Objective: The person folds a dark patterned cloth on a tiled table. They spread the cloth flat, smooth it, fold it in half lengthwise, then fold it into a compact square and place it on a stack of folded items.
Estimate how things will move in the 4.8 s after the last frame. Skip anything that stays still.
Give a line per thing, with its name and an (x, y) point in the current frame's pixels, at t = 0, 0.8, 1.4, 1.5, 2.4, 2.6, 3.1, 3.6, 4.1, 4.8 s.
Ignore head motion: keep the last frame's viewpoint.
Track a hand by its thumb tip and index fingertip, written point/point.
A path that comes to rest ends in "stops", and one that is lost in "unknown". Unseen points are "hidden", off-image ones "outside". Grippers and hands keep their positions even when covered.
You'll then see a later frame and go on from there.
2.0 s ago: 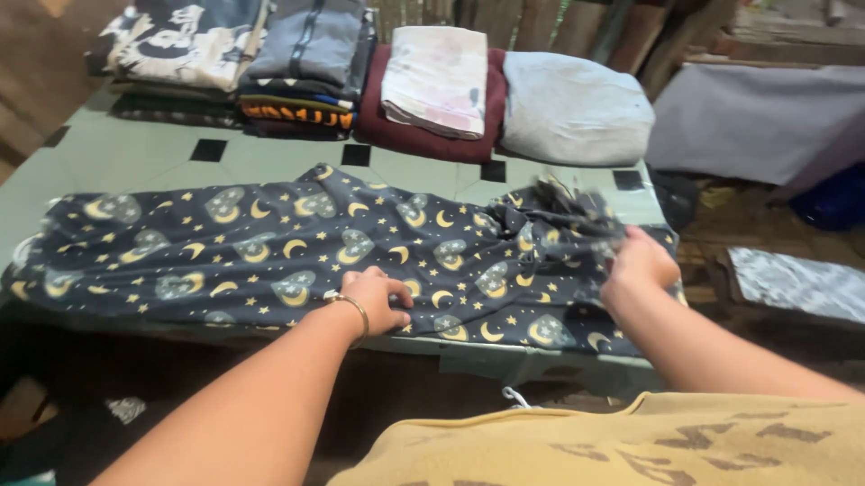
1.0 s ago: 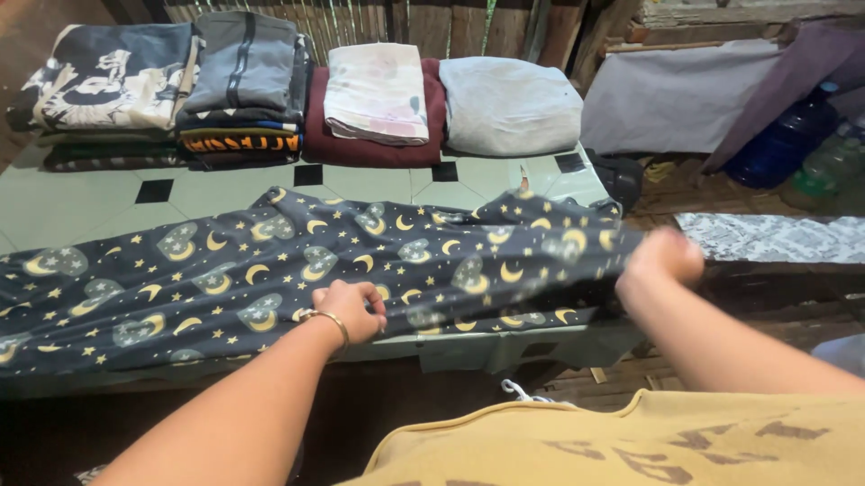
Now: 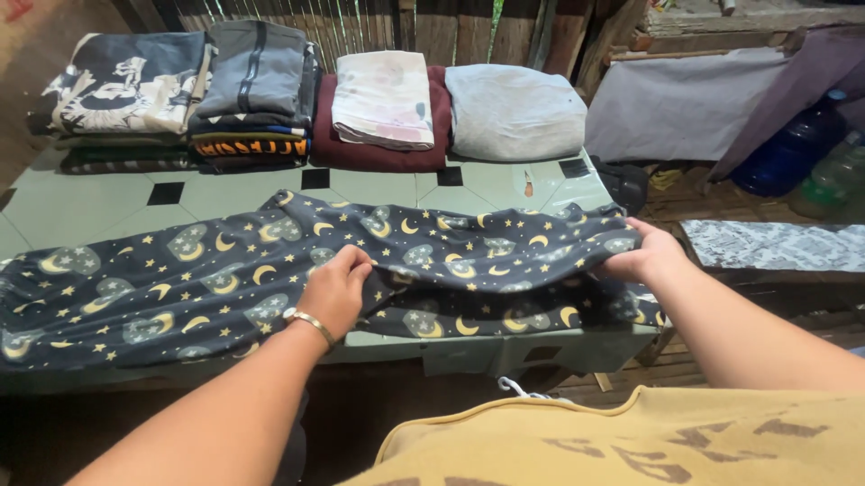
dark moon-and-star patterned cloth: (300, 266) (291, 260) (315, 271) (315, 272) (311, 274) (312, 274) (315, 260) (314, 250) (317, 239) (322, 242)
left hand: (367, 268)/(364, 266) (359, 263)/(367, 244) (397, 310)/(396, 301) (399, 316)/(399, 306) (406, 325)/(409, 315) (409, 306)/(412, 305) (409, 265)/(411, 251) (404, 230)/(407, 213) (416, 219)/(418, 208) (418, 212)/(409, 213)
right hand: (622, 220)/(601, 221) (694, 196)/(664, 197) (673, 273)/(664, 277) (688, 268)/(684, 273) (648, 314)/(661, 304) (630, 315)/(626, 287) (599, 226)/(598, 213) (596, 221)/(598, 217) (616, 204)/(619, 206) (630, 204)/(631, 201)

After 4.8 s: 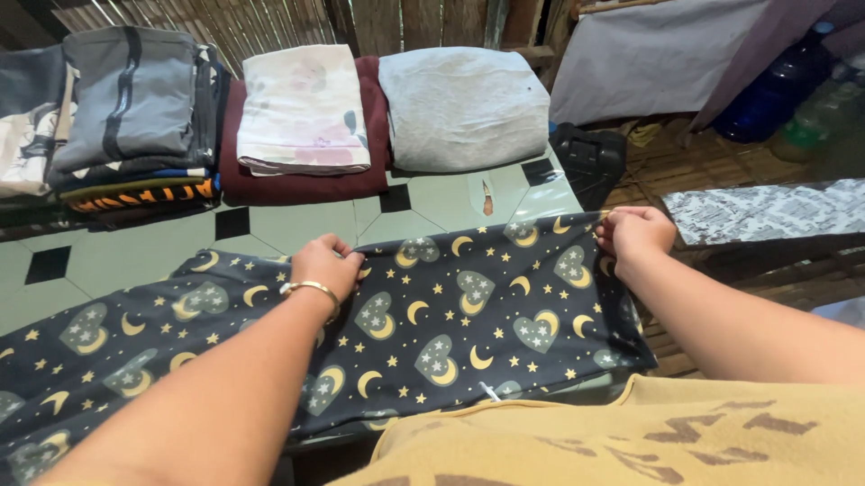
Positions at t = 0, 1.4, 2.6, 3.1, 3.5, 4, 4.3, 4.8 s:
dark moon-and-star patterned cloth: (243, 315) (265, 338) (216, 373) (249, 356) (264, 338) (278, 331) (278, 328) (242, 348)
left hand: (361, 258)/(351, 259) (402, 317)/(392, 276) (360, 335)/(333, 291) (398, 318)/(365, 303) (419, 309)/(388, 303) (426, 277)/(399, 271) (417, 263)/(400, 263) (350, 265)/(362, 259)
right hand: (611, 217)/(613, 213) (625, 277)/(612, 296) (450, 316)/(442, 276) (520, 335)/(505, 315) (522, 339)/(506, 317) (529, 324)/(515, 309) (529, 324)/(513, 310) (507, 319)/(491, 306)

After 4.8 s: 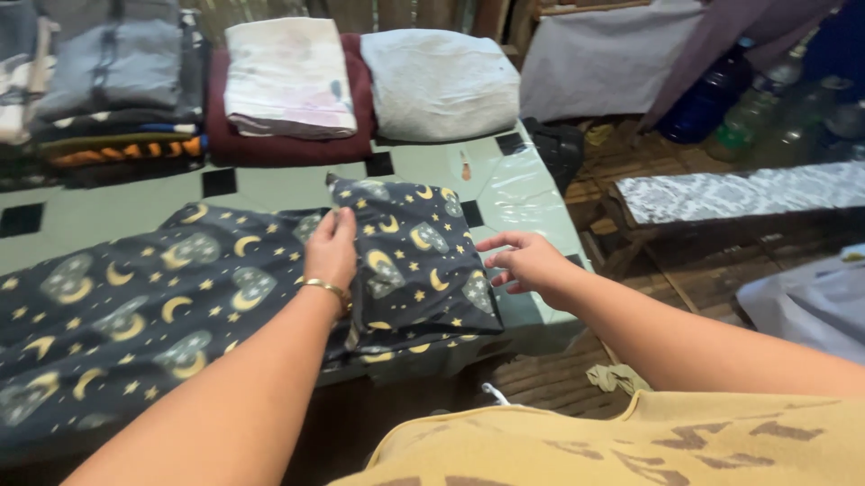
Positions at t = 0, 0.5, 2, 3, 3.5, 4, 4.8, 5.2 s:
dark moon-and-star patterned cloth: (243, 286) (209, 309) (173, 326) (329, 292) (274, 306) (228, 327) (201, 315) (204, 312)
left hand: (349, 210)/(358, 210) (336, 289)/(310, 245) (312, 334)/(310, 328) (315, 292)/(317, 277) (332, 267)/(332, 246) (257, 270)/(253, 248) (297, 274)/(259, 262) (282, 238)/(266, 232)
right hand: (494, 261)/(478, 252) (475, 295)/(479, 263) (468, 278)/(482, 274) (572, 235)/(572, 242) (498, 213)/(492, 208) (303, 238)/(308, 185) (421, 283)/(407, 256) (419, 286)/(401, 254)

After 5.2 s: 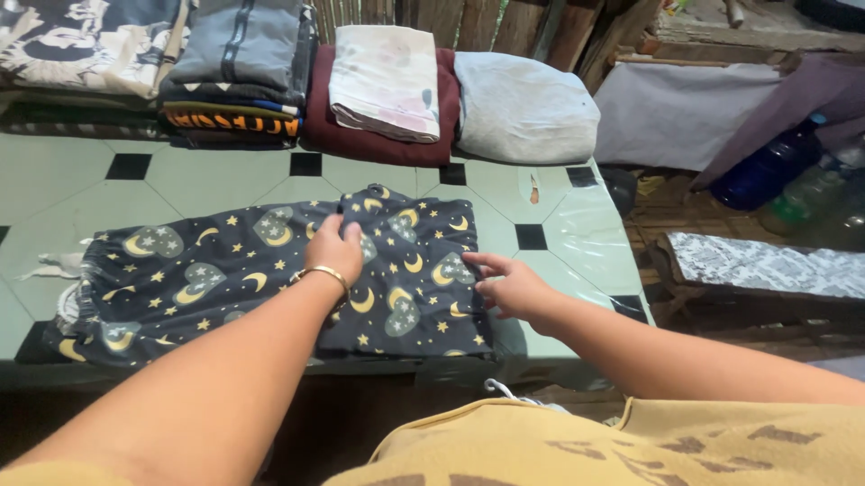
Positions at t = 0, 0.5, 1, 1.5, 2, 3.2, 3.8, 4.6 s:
dark moon-and-star patterned cloth: (280, 278) (269, 283) (288, 276) (388, 284) (383, 307) (317, 290) (316, 289) (366, 271)
left hand: (356, 225)/(340, 217) (332, 257)/(308, 234) (324, 317)/(322, 282) (413, 306)/(421, 282) (427, 198)/(409, 205) (237, 289)/(220, 247) (243, 322)/(213, 300) (279, 227)/(281, 219)
right hand: (479, 290)/(463, 258) (451, 292)/(457, 246) (450, 283)/(452, 291) (548, 278)/(553, 265) (448, 256)/(433, 203) (405, 259)/(398, 249) (368, 232)/(368, 195) (434, 244)/(440, 239)

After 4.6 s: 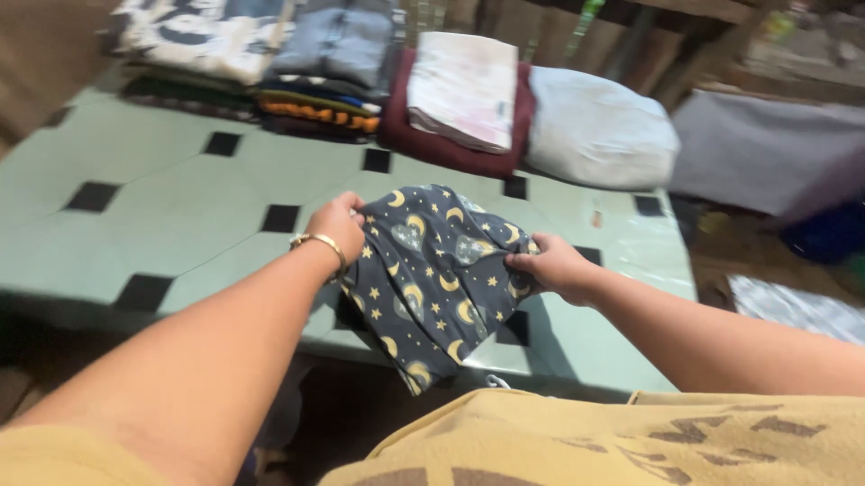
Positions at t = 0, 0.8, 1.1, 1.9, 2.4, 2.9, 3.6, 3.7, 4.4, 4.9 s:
dark moon-and-star patterned cloth: (435, 273) (495, 268) (498, 270) (503, 272) (503, 276) (502, 278) (501, 279) (499, 280) (493, 277) (486, 274)
left hand: (360, 218)/(362, 210) (436, 318)/(414, 317) (409, 298)/(395, 297) (414, 298)/(402, 296) (396, 310)/(396, 311) (425, 329)/(413, 326) (391, 337)/(380, 328) (398, 337)/(385, 330) (416, 294)/(407, 264) (410, 253)/(401, 248)
right hand: (507, 257)/(512, 252) (574, 326)/(587, 328) (589, 336)/(599, 333) (610, 317)/(613, 318) (607, 338)/(611, 331) (588, 344)/(595, 342) (615, 360)/(620, 355) (611, 359)/(613, 348) (590, 320)/(602, 315) (582, 288)/(580, 285)

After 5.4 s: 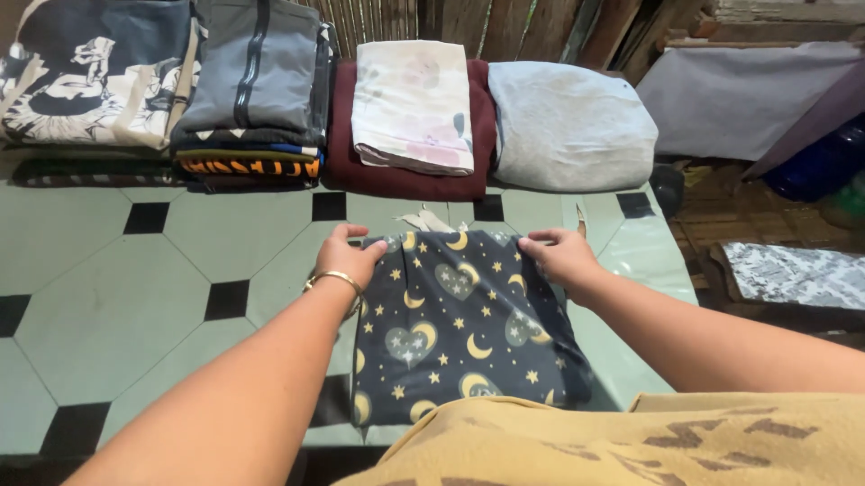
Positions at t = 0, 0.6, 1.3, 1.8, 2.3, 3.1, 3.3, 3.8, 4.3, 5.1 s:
dark moon-and-star patterned cloth: (462, 324) (461, 311) (457, 307) (461, 299) (456, 300) (463, 309) (468, 311) (473, 332) (479, 313) (504, 277)
left hand: (384, 246)/(367, 234) (375, 234)/(370, 238) (361, 218)/(356, 226) (451, 276)/(449, 233) (450, 289)/(439, 226) (400, 303)/(363, 271) (421, 304)/(367, 285) (430, 318)/(423, 326) (427, 291)/(424, 274) (459, 252)/(456, 265)
right hand: (522, 242)/(526, 241) (517, 236)/(522, 242) (549, 214)/(543, 230) (480, 267)/(486, 230) (479, 282)/(507, 222) (547, 282)/(561, 270) (522, 289)/(557, 280) (530, 320)/(526, 330) (559, 295)/(536, 301) (569, 251)/(552, 266)

